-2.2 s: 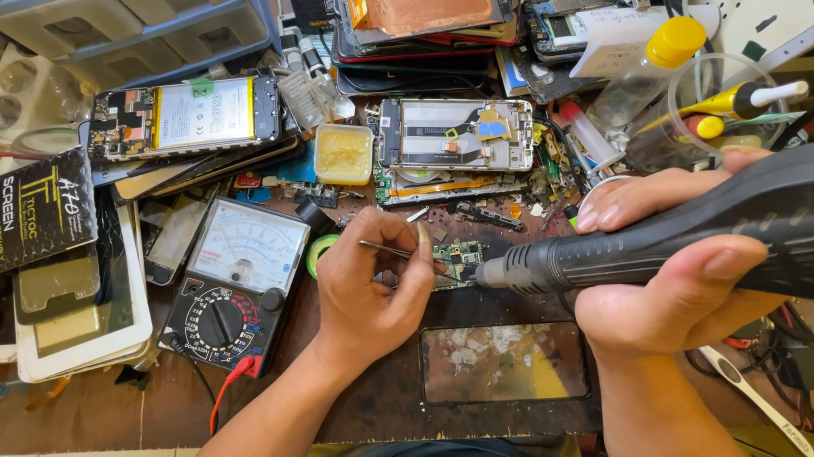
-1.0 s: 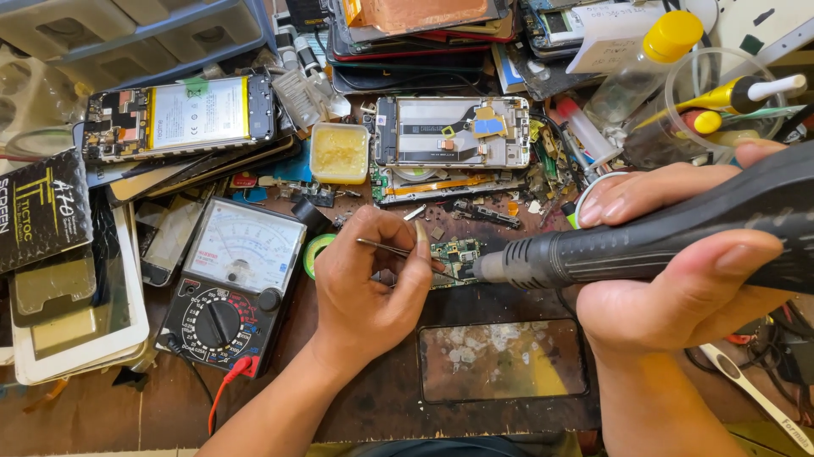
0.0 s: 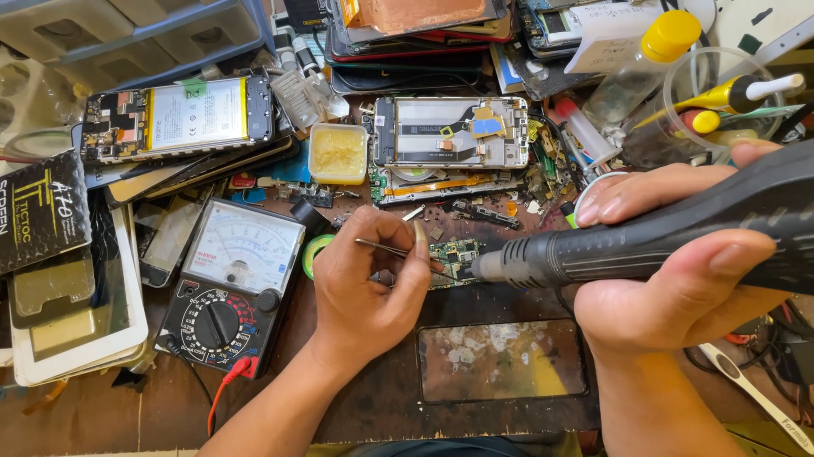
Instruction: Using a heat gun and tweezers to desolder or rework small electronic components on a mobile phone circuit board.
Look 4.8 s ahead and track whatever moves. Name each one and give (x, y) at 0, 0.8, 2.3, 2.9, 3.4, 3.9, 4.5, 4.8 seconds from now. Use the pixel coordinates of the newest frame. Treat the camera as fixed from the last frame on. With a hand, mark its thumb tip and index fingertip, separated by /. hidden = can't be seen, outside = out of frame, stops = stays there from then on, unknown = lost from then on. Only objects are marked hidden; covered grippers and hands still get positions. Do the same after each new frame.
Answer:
right hand: (740, 234)/(715, 177) (734, 233)/(724, 178) (751, 236)/(745, 173) (734, 236)/(735, 198) (740, 241)/(728, 173) (737, 235)/(726, 184) (735, 250)/(724, 177) (732, 245)/(706, 180)

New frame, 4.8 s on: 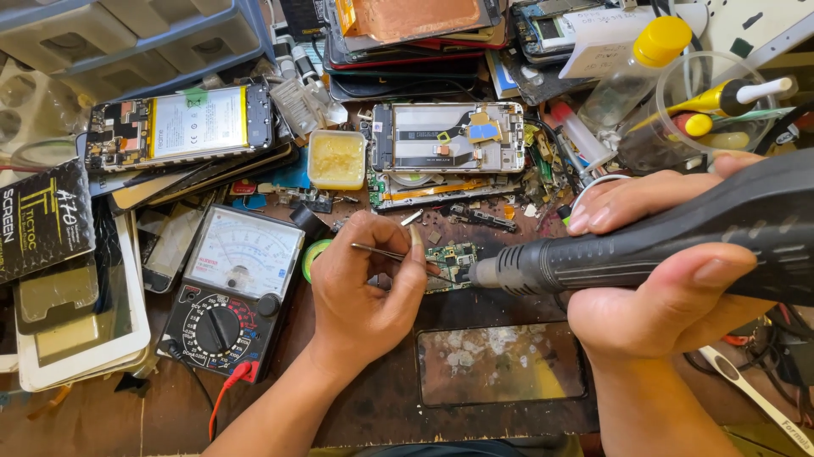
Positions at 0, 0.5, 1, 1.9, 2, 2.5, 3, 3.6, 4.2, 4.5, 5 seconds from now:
black hot air gun: (665, 245) (675, 240) (679, 243) (676, 237) (674, 240) (683, 244) (684, 250) (678, 246) stops
right hand: (717, 247)/(695, 183) (728, 240)/(721, 171) (722, 246)/(654, 204) (723, 239)/(748, 176) (715, 246)/(712, 181) (731, 241)/(741, 174) (730, 257)/(727, 183) (722, 245)/(732, 177) (725, 240)/(731, 168) (721, 239)/(747, 185) (736, 240)/(725, 182)

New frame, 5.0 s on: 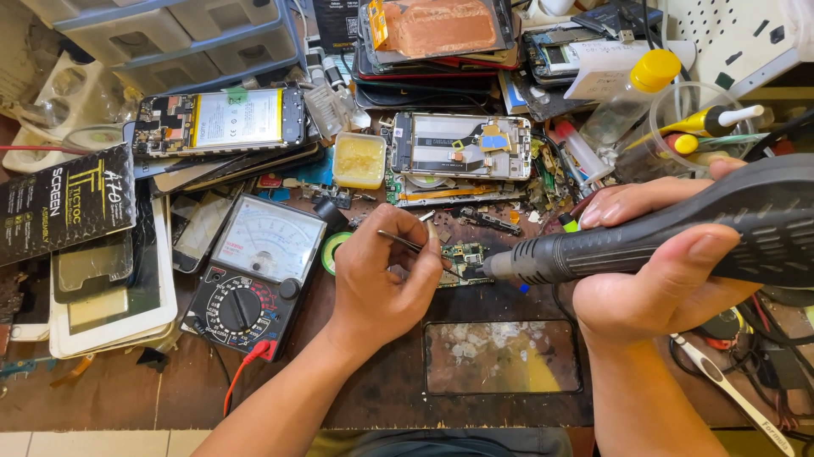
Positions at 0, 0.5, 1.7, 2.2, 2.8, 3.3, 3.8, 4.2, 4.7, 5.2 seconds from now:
black hot air gun: (665, 236) (665, 238) (641, 231) (638, 236) (637, 237) (642, 234) stops
right hand: (713, 229)/(707, 187) (690, 237)/(694, 183) (720, 249)/(692, 172) (718, 255)/(694, 176) (714, 260)/(688, 183) (715, 248)/(692, 177) (714, 261)/(691, 180) (702, 252)/(678, 181) (716, 257)/(696, 178) (705, 247)/(675, 183)

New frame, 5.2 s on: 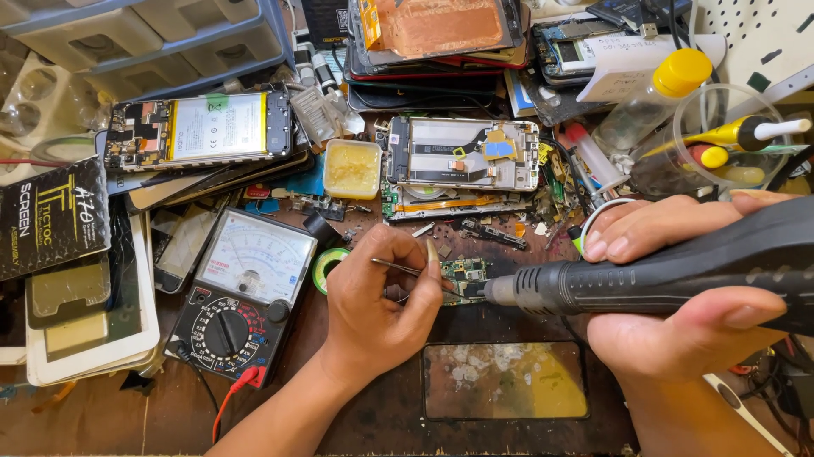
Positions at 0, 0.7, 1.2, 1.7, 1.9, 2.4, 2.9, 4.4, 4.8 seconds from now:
right hand: (756, 306)/(709, 210) (752, 303)/(708, 212) (752, 304)/(729, 204) (748, 307)/(691, 213) (750, 306)/(724, 210) (747, 303)/(708, 210) (750, 308)/(713, 211) (750, 306)/(713, 209) (753, 306)/(722, 210)

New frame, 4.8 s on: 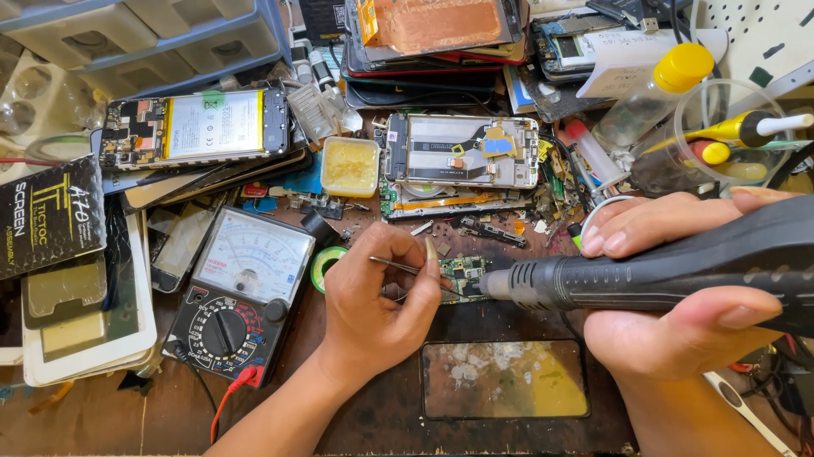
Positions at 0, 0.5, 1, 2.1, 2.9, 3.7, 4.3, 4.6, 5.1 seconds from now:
right hand: (756, 305)/(724, 207) (756, 305)/(720, 206) (758, 300)/(729, 200) (773, 291)/(735, 198) (775, 292)/(737, 198) (776, 291)/(741, 193) (781, 292)/(745, 193) (779, 294)/(744, 195) (783, 293)/(752, 193)

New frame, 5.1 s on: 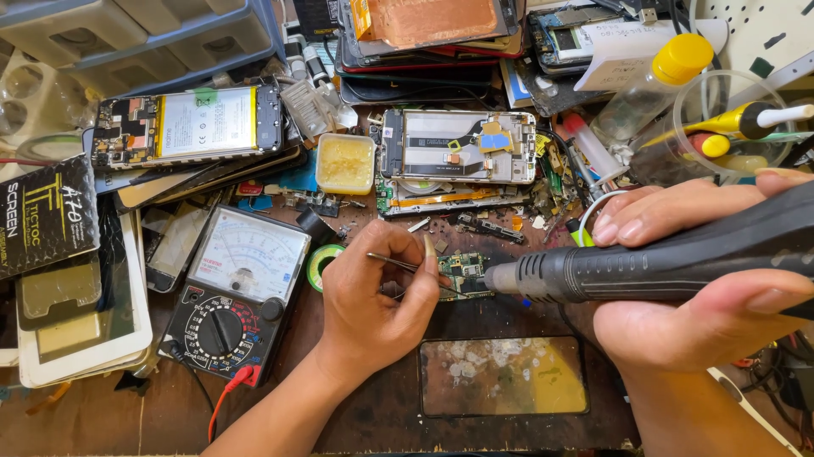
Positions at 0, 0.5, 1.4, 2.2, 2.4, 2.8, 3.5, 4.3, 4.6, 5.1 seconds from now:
black hot air gun: (679, 259) (678, 260) (680, 261) (673, 265) (676, 261) (677, 261) (669, 266) (656, 265) (683, 239) (635, 189)
metal tweezers: (411, 267) (411, 269) (408, 269) (408, 269) (408, 270) (409, 269) (405, 268) (391, 264) (386, 262) (377, 258)
left hand: (427, 255)/(412, 266) (431, 260)/(416, 272) (425, 258)/(413, 273) (424, 260)/(412, 272) (424, 258)/(412, 273) (425, 258)/(413, 273) (421, 258)/(409, 270) (406, 249)/(392, 265) (399, 244)/(386, 263) (391, 240)/(379, 253)
right hand: (782, 288)/(751, 187) (779, 289)/(744, 188) (782, 291)/(746, 188) (771, 293)/(734, 194) (776, 291)/(742, 188) (779, 291)/(740, 191) (766, 298)/(726, 194) (726, 284)/(711, 199) (656, 248)/(643, 186) (546, 201)/(592, 135)

